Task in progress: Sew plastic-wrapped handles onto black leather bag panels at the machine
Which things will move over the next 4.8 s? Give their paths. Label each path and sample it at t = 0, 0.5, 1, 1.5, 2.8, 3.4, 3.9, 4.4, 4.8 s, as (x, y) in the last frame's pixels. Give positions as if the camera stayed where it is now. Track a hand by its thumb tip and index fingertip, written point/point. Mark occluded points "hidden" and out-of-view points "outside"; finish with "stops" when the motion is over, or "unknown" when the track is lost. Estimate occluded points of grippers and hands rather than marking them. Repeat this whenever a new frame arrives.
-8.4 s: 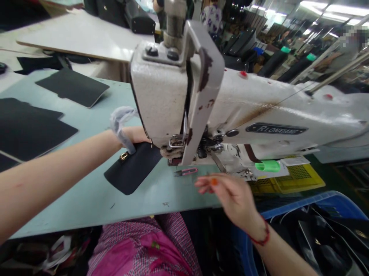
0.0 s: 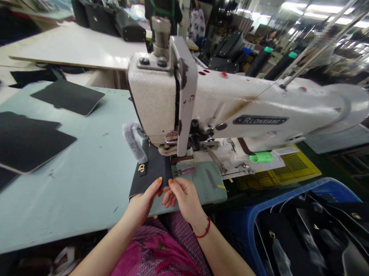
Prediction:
black leather bag panel with plastic-wrapped handle: (151, 167) (151, 165) (149, 158) (142, 153) hidden (129, 178) (132, 174) (125, 177) (125, 183)
left hand: (160, 179)/(162, 191) (161, 178)/(162, 186) (162, 165)/(157, 179) (161, 158)/(155, 169) unknown
right hand: (170, 178)/(163, 192) (176, 179)/(168, 191) (174, 185)/(169, 195) (173, 186)/(169, 197) (175, 186)/(173, 199) (175, 167)/(170, 178) (164, 160)/(168, 174) (164, 160)/(169, 173) (165, 160)/(170, 172)

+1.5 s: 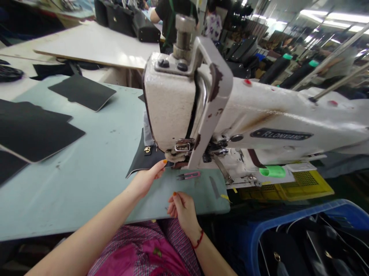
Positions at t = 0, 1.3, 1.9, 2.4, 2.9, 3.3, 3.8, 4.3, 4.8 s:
black leather bag panel with plastic-wrapped handle: (147, 155) hidden (132, 180) (134, 176) (127, 178) (127, 184) (134, 182) (126, 180) (118, 183)
right hand: (174, 191)/(169, 203) (176, 192)/(174, 205) (179, 172)/(172, 183) (168, 164)/(171, 179) (169, 164)/(172, 178) (169, 164)/(174, 177) (170, 166)/(177, 179) (173, 174)/(178, 189) (173, 173)/(178, 190)

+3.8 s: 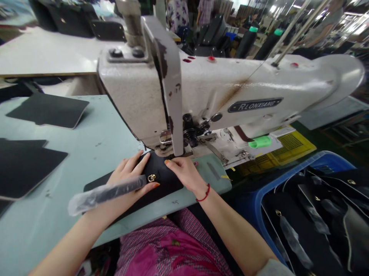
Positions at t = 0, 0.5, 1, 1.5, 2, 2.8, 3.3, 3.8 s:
black leather bag panel with plastic-wrapped handle: (134, 186) (125, 187) (118, 191) (115, 184) (116, 183) (122, 177) (112, 173) (109, 175)
left hand: (156, 182)/(149, 155) (147, 185)/(147, 178) (148, 184)/(146, 176) (145, 174)/(145, 169) (144, 171)/(148, 163) unknown
right hand: (165, 162)/(175, 172) (170, 168)/(179, 181) (170, 168)/(179, 182) (167, 159)/(177, 174) (173, 178)/(173, 192) (167, 162)/(167, 178) (165, 156)/(162, 170) (172, 168)/(167, 180)

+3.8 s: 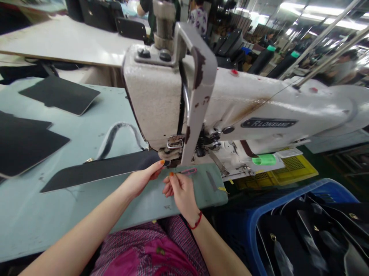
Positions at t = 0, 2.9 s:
black leather bag panel with plastic-wrapped handle: (107, 169) (156, 232)
left hand: (164, 161)/(157, 174) (170, 155)/(168, 151)
right hand: (171, 172)/(164, 183) (163, 166)/(170, 179)

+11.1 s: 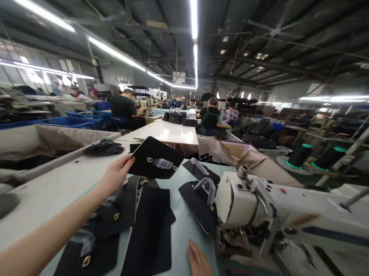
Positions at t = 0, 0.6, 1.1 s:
black leather bag panel with plastic-wrapped handle: (156, 159) outside outside
left hand: (136, 160)/(139, 156) outside outside

